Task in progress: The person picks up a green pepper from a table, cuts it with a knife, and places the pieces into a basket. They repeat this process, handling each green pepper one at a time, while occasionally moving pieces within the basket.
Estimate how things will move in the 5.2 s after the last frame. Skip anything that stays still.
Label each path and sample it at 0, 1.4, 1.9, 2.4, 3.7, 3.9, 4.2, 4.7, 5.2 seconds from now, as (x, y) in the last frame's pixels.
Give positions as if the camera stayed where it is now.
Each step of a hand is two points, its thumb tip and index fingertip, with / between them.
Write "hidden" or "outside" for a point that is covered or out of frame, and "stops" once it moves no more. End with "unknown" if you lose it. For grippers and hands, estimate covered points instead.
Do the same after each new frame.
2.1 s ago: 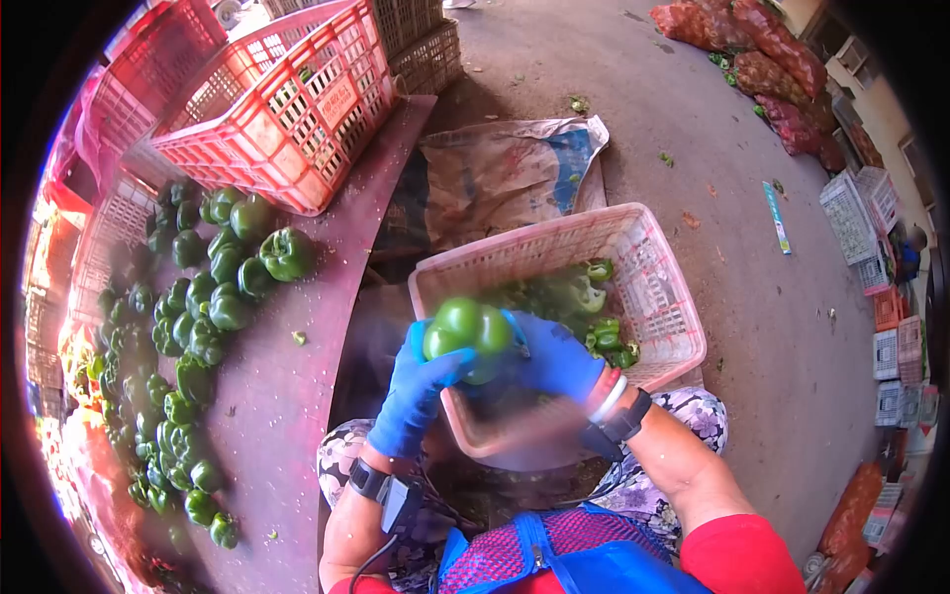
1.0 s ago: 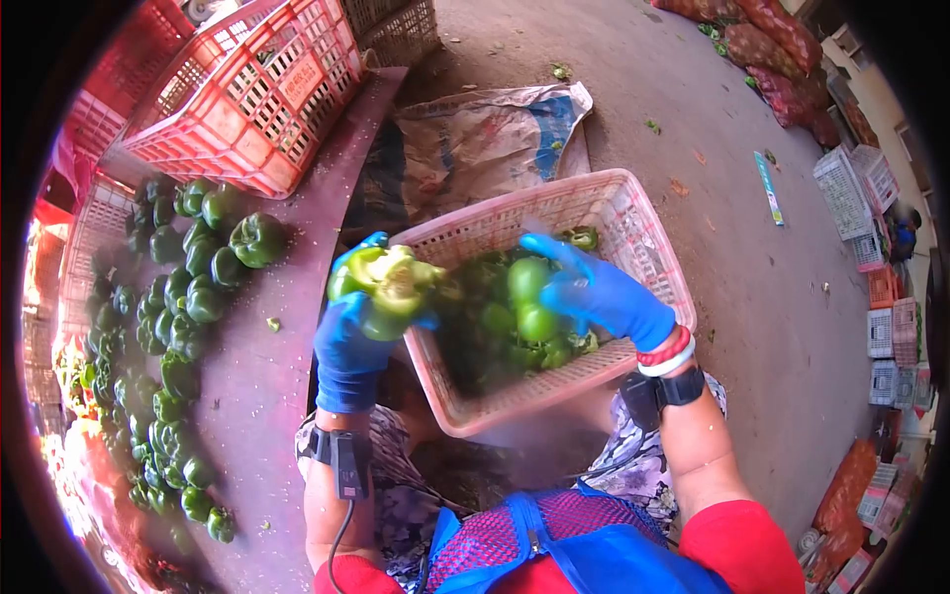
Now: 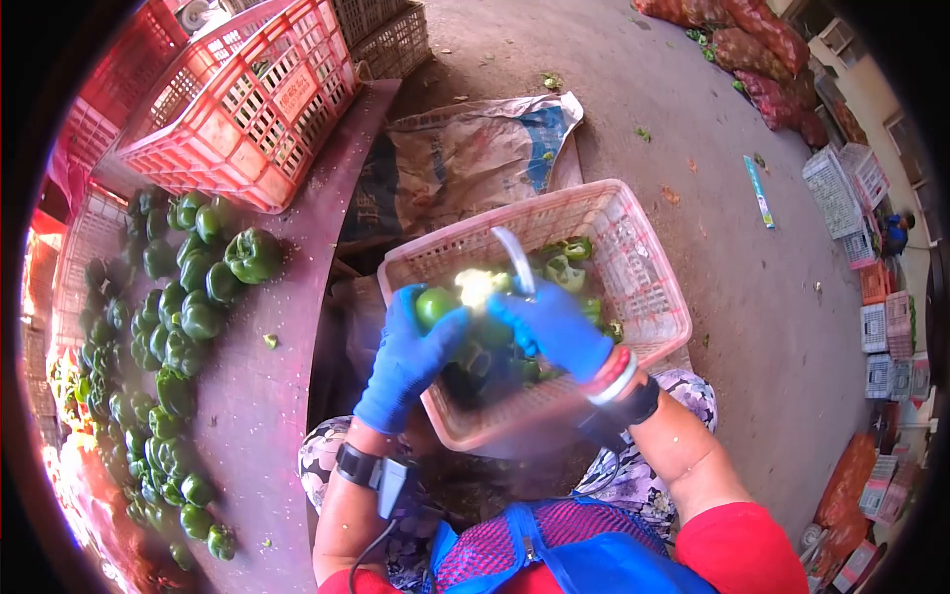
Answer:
curved knife: (517, 263) (469, 312) (438, 371) (475, 298) (379, 366) (443, 322) (473, 295) (455, 290) (522, 331)
green bell pepper: (450, 301) (289, 585) (427, 456) (259, 547) hidden hidden hidden hidden hidden
small green bell pepper: (221, 542) (221, 542) (221, 542) (221, 542) (371, 419) (446, 363) (442, 345) (451, 328) (451, 316)
left hand: (461, 319)/(429, 292) (271, 584)/(298, 568) (417, 444)/(448, 423) (246, 544)/(260, 535) (368, 414)/(376, 378) (436, 349)/(444, 327) (462, 355)/(467, 314) (462, 320)/(439, 287) (433, 290)/(431, 295)
right hand: (494, 300)/(499, 310) (453, 344)/(438, 337) (436, 433)/(426, 431) (484, 341)/(489, 320) (407, 452)/(370, 373) (450, 396)/(420, 331) (464, 354)/(445, 310) (452, 323)/(466, 308) (471, 325)/(479, 311)

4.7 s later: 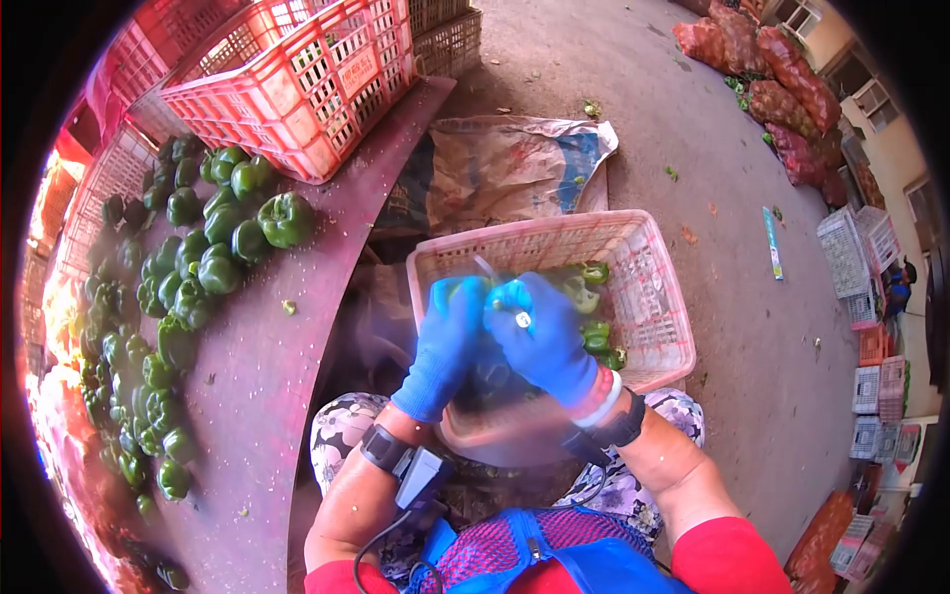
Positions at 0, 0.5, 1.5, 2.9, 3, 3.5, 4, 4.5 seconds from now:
curved knife: (497, 282) (566, 323) (600, 238) (522, 316) (516, 323) (529, 292) (513, 270) (492, 319)
small green bell pepper: (484, 319) (488, 307) (555, 258) hidden hidden hidden hidden hidden
large green bell pepper: (287, 220) (287, 220) (287, 220) (287, 220) (287, 220) (307, 200) (447, 276) (474, 330)
left hand: (492, 315)/(475, 280) (468, 282)/(461, 289) (502, 316)/(509, 314) (263, 514)/(248, 505) (266, 506)/(250, 495) (304, 212)/(281, 196) (448, 310)/(435, 257) (467, 336)/(466, 291)
right hand: (490, 313)/(504, 301) (521, 312)/(528, 300) (568, 248)/(559, 260) (529, 338)/(538, 335) (520, 343)/(534, 344) (509, 308)/(499, 304) (484, 295)/(484, 253) (484, 346)/(490, 296)

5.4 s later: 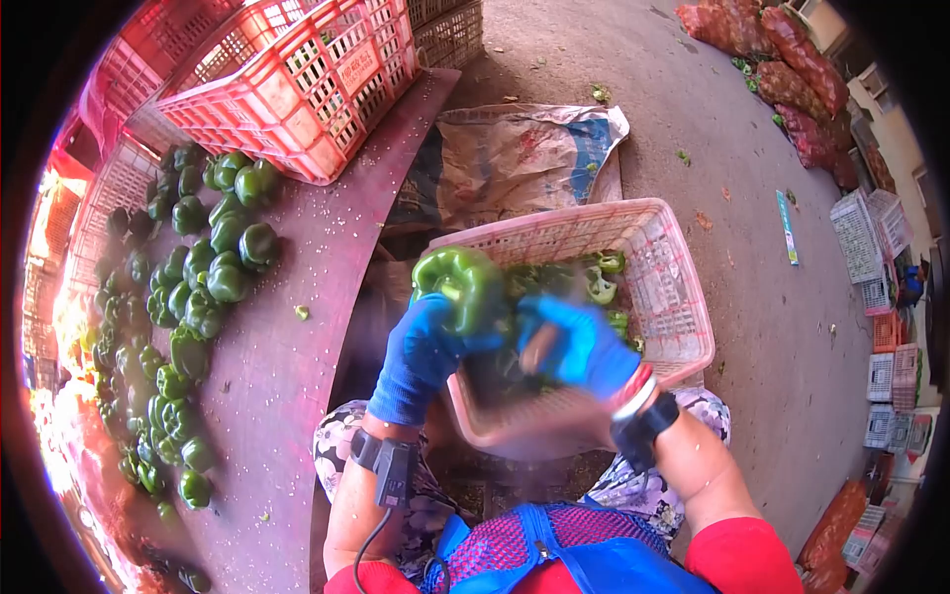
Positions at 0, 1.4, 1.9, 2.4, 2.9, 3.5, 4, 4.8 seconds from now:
curved knife: (534, 350) (553, 290) (548, 317) (624, 243) (612, 245) (544, 333) (523, 281) (488, 312)
large green bell pepper: (459, 290) (505, 302) (502, 280) (534, 308) (435, 317) hidden hidden hidden
green bell pepper: (227, 278) (227, 278) (227, 278) (227, 278) (227, 278) (227, 278) (245, 284) (489, 303)
left hand: (464, 317)/(460, 287) (496, 320)/(486, 302) (508, 296)/(517, 284) (525, 296)/(530, 281) (417, 323)/(428, 293) (231, 342)/(208, 333) (244, 297)/(247, 276) (505, 327)/(494, 301)
right hand: (548, 297)/(525, 300) (535, 334)/(528, 277) (532, 318)/(537, 301) (596, 251)/(582, 258) (582, 253)/(560, 268) (530, 286)/(515, 284) (496, 325)/(488, 309) (537, 312)/(536, 280)

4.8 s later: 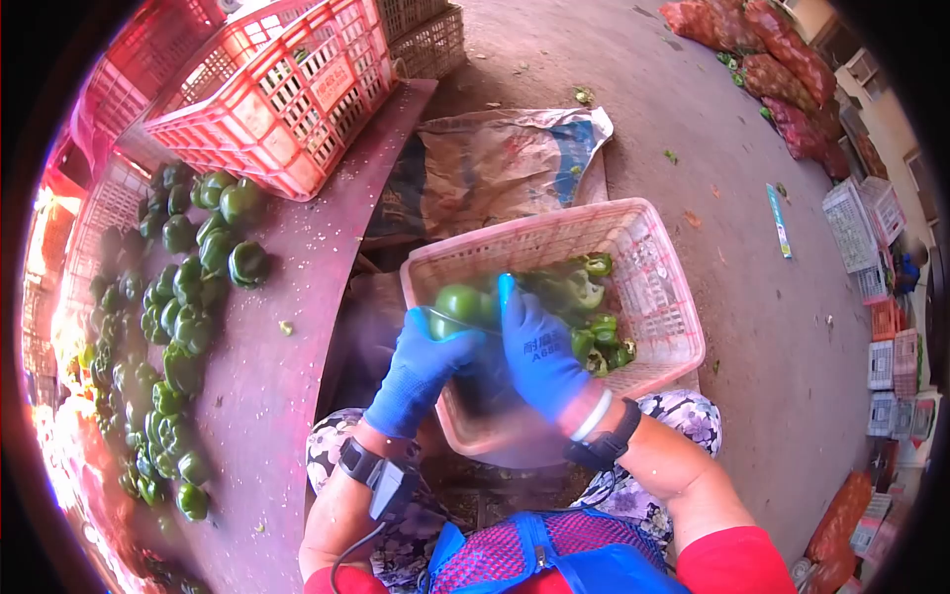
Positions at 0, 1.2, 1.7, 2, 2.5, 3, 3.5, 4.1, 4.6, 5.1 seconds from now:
curved knife: (463, 322) hidden (536, 278) (520, 281) (523, 263) (548, 248) (523, 275) (545, 278) (542, 258) (531, 275)
green bell pepper: (463, 313) (466, 341) (502, 317) (498, 314) (492, 303) (491, 302) (492, 315) (441, 282) (498, 297) (484, 309)
left hand: (477, 336)/(469, 311) (448, 345)/(472, 307) (495, 328)/(502, 309) (493, 334)/(487, 319) (487, 325)/(477, 310) (471, 310)/(466, 295) (479, 317)/(480, 321) (446, 276)/(446, 278) (476, 279)/(491, 298) (470, 288)/(476, 290)
right hand: (513, 319)/(510, 288) (562, 281)/(531, 262) (508, 334)/(493, 280) (490, 329)/(490, 272) (494, 311)/(487, 272) (513, 288)/(512, 283) (492, 342)/(483, 310) (524, 327)/(528, 272) (512, 298)/(503, 301) (502, 304)/(484, 311)

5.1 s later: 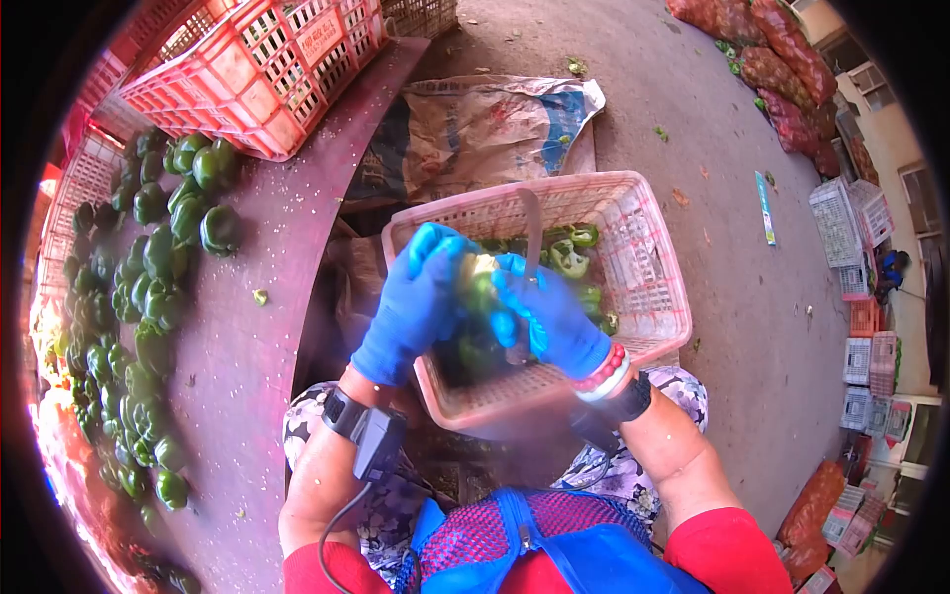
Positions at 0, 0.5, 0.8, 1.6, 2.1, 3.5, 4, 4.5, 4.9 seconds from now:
curved knife: (531, 242) (512, 244) (503, 258) (563, 224) (579, 227) (555, 277) (538, 276) (527, 269) (468, 249)
green bell pepper: (478, 276) (487, 263) (487, 278) (513, 253) (526, 272) (384, 290) outside hidden hidden
dark green bell pepper: (221, 230) (221, 230) (221, 230) (221, 230) (221, 230) (221, 230) (221, 230) (218, 218) (334, 245)
left hand: (463, 253)/(469, 255) (467, 255)/(470, 259) (471, 258)/(478, 266) (461, 240)/(467, 256) (515, 277)/(513, 256) (363, 251)/(397, 255) (288, 570)/(286, 577) (231, 232)/(202, 208) (325, 250)/(330, 220)
right hand: (499, 271)/(477, 278) (490, 285)/(482, 228) (475, 296)/(481, 233) (526, 252)/(516, 242) (549, 264)/(532, 254) (559, 307)/(569, 309) (535, 309)/(538, 310) (512, 283)/(503, 285) (448, 293)/(438, 256)

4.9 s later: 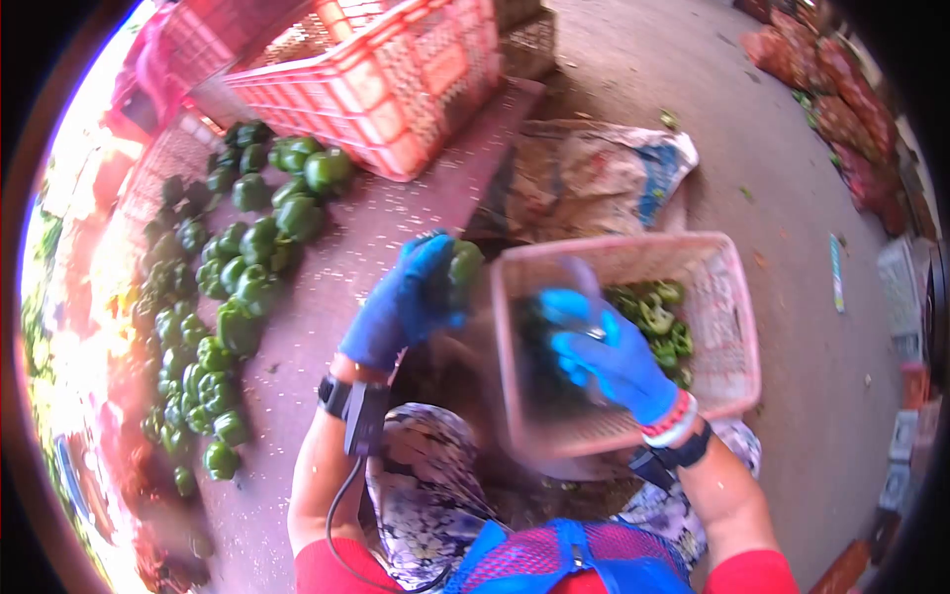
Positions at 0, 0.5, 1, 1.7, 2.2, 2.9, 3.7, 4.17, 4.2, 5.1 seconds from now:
curved knife: (588, 297) (636, 293) (652, 289) (601, 307) (582, 297) (615, 302) (659, 279) (649, 284) (648, 285) (646, 300)
dark green bell pepper: (459, 272) (563, 325) (600, 312) (566, 306) (581, 318) (591, 317) (600, 307) (602, 315) (601, 316) hidden
left hand: (456, 276)/(459, 249) (575, 340)/(574, 300) (579, 329)/(584, 288) (552, 306)/(569, 282) (588, 333)/(572, 300) (593, 327)/(593, 294) (585, 330)/(585, 288) (593, 299)/(583, 296) (593, 298)/(583, 295) (333, 546)/(325, 544)
right hand: (568, 334)/(559, 298) (618, 323)/(599, 297) (616, 355)/(621, 259) (601, 336)/(604, 281) (596, 349)/(614, 291) (604, 346)/(615, 305) (637, 286)/(612, 287) (634, 299)/(614, 314) (634, 299)/(614, 313) (633, 315)/(625, 306)

